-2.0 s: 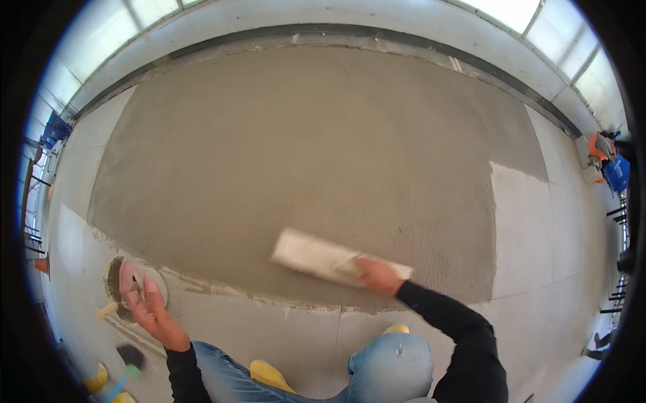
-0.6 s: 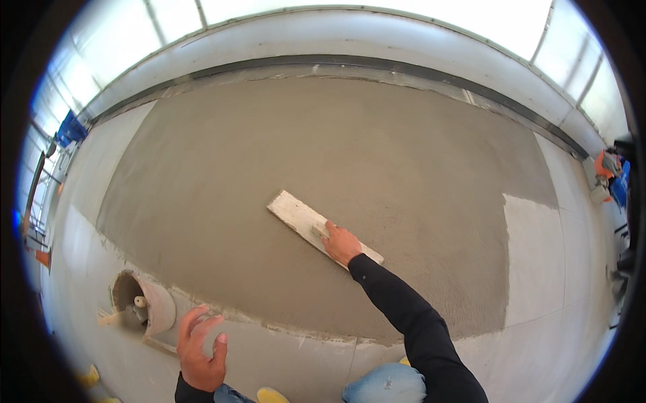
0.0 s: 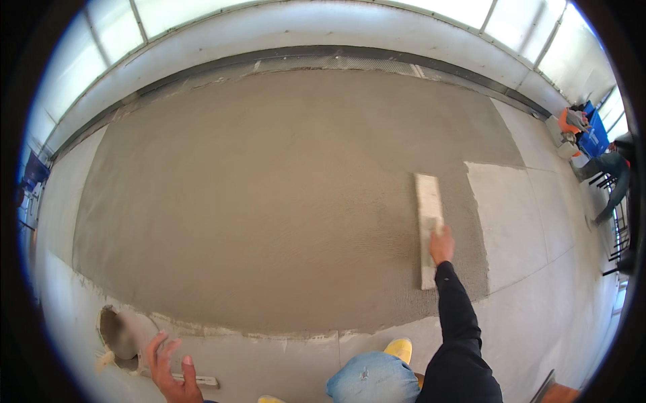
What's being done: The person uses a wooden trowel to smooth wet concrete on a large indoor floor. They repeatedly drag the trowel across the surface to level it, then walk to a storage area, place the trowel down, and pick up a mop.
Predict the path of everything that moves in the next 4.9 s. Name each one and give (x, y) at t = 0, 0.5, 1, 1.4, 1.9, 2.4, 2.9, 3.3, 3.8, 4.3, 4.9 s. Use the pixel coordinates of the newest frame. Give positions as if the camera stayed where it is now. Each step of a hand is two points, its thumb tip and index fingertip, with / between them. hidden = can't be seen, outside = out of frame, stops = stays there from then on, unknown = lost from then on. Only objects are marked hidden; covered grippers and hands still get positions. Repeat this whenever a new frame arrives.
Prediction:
long flat wooden trowel: (430, 232) (301, 279) (446, 257) (400, 301) (485, 291) (455, 286) (429, 226) (439, 210) (436, 221) (404, 196) (412, 220)
left hand: (192, 357)/(178, 338) (204, 343)/(198, 327) (202, 344)/(192, 327) (222, 334)/(210, 318) (221, 332)/(209, 314) (213, 316)/(203, 302) (219, 312)/(210, 297) (210, 320)/(195, 304) (211, 320)/(200, 304) (211, 325)/(197, 309) (210, 328)/(199, 312)
right hand: (434, 232)/(445, 227) (306, 289)/(307, 276) (452, 264)/(461, 259) (410, 316)/(414, 302) (486, 293)/(489, 297) (455, 290)/(456, 292) (430, 224)/(432, 224) (443, 204)/(444, 206) (437, 222)/(439, 223) (406, 192)/(409, 191) (413, 218)/(416, 218)

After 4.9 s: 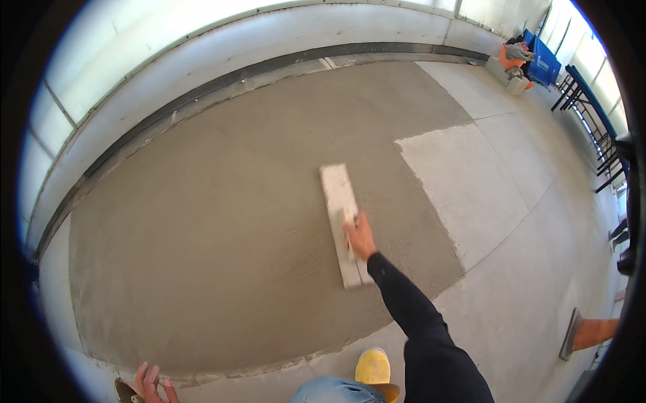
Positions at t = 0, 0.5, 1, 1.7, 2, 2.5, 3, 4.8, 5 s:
long flat wooden trowel: (346, 226) (408, 264) (264, 313) (293, 278) (279, 253) (568, 340) hidden (596, 252) (608, 204)
long thin wooden stick: hidden outside outside outside outside hidden hidden (576, 50) (575, 51)
left hand: (167, 379)/(157, 368) (161, 390)/(150, 379) outside/(152, 402) outside outside unknown
right hand: (346, 224)/(352, 222) (418, 259)/(420, 260) (283, 335)/(282, 321) (314, 302)/(316, 285) (298, 283)/(302, 255) (562, 356)/(569, 329) unknown

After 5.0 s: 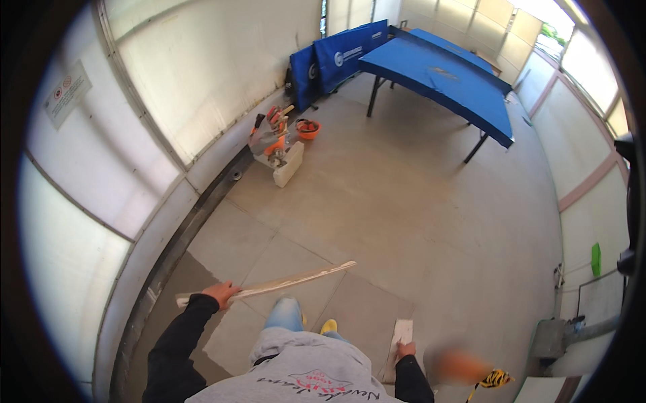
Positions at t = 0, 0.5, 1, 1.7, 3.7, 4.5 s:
long flat wooden trowel: (401, 349) (398, 300) hidden hidden (184, 318) (196, 374)
long thin wooden stick: (268, 287) (301, 215) (317, 183) (312, 184) hidden hidden
left hand: (227, 302)/(240, 290) (269, 219)/(284, 213) (299, 181)/(306, 180) (300, 179)/(301, 179) (292, 382)/(294, 383) (217, 392)/(215, 398)
right hand: (396, 344)/(406, 344) (393, 299)/(403, 299) (390, 287)/(401, 292) (364, 207)/(368, 212) (187, 324)/(185, 315) (197, 374)/(199, 371)

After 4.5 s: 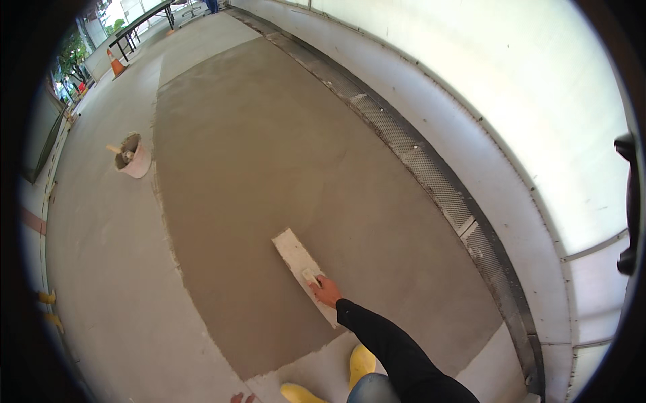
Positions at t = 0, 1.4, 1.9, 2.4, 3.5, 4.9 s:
long flat wooden trowel: (311, 279) (363, 184) (376, 192) (337, 211) (432, 245) (397, 280)
right hand: (310, 284)/(315, 286) (363, 174)/(361, 182) (380, 185)/(377, 192) (339, 203)/(338, 210) (437, 242)/(432, 244) (402, 284)/(399, 288)

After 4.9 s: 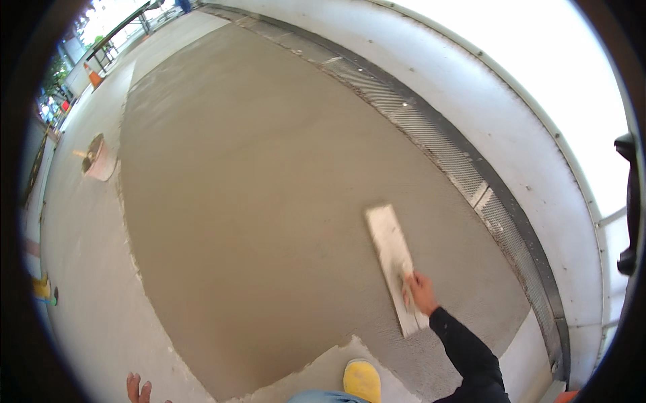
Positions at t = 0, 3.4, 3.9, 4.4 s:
long flat wooden trowel: (399, 270) (297, 147) (330, 141) (399, 200)
right hand: (406, 276)/(402, 281) (297, 134)/(297, 142) (332, 128)/(332, 140) (407, 190)/(401, 199)

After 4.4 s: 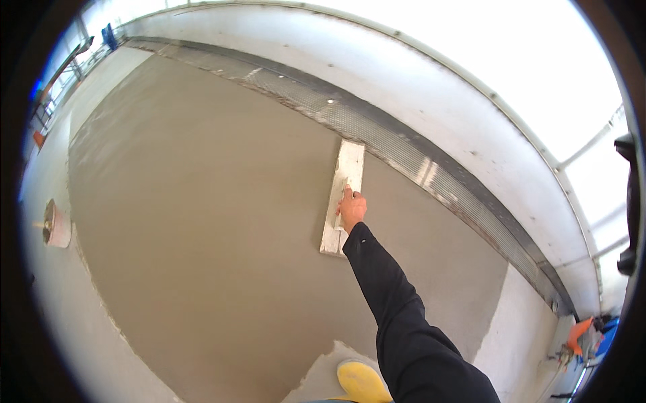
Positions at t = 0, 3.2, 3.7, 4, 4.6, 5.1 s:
long flat wooden trowel: (343, 197) (421, 213) (368, 187) (325, 180) (338, 253) (312, 323)
right hand: (348, 186)/(345, 196) (430, 217)/(436, 213) (374, 187)/(380, 181) (333, 177)/(336, 167) (349, 260)/(348, 246) (320, 333)/(315, 318)

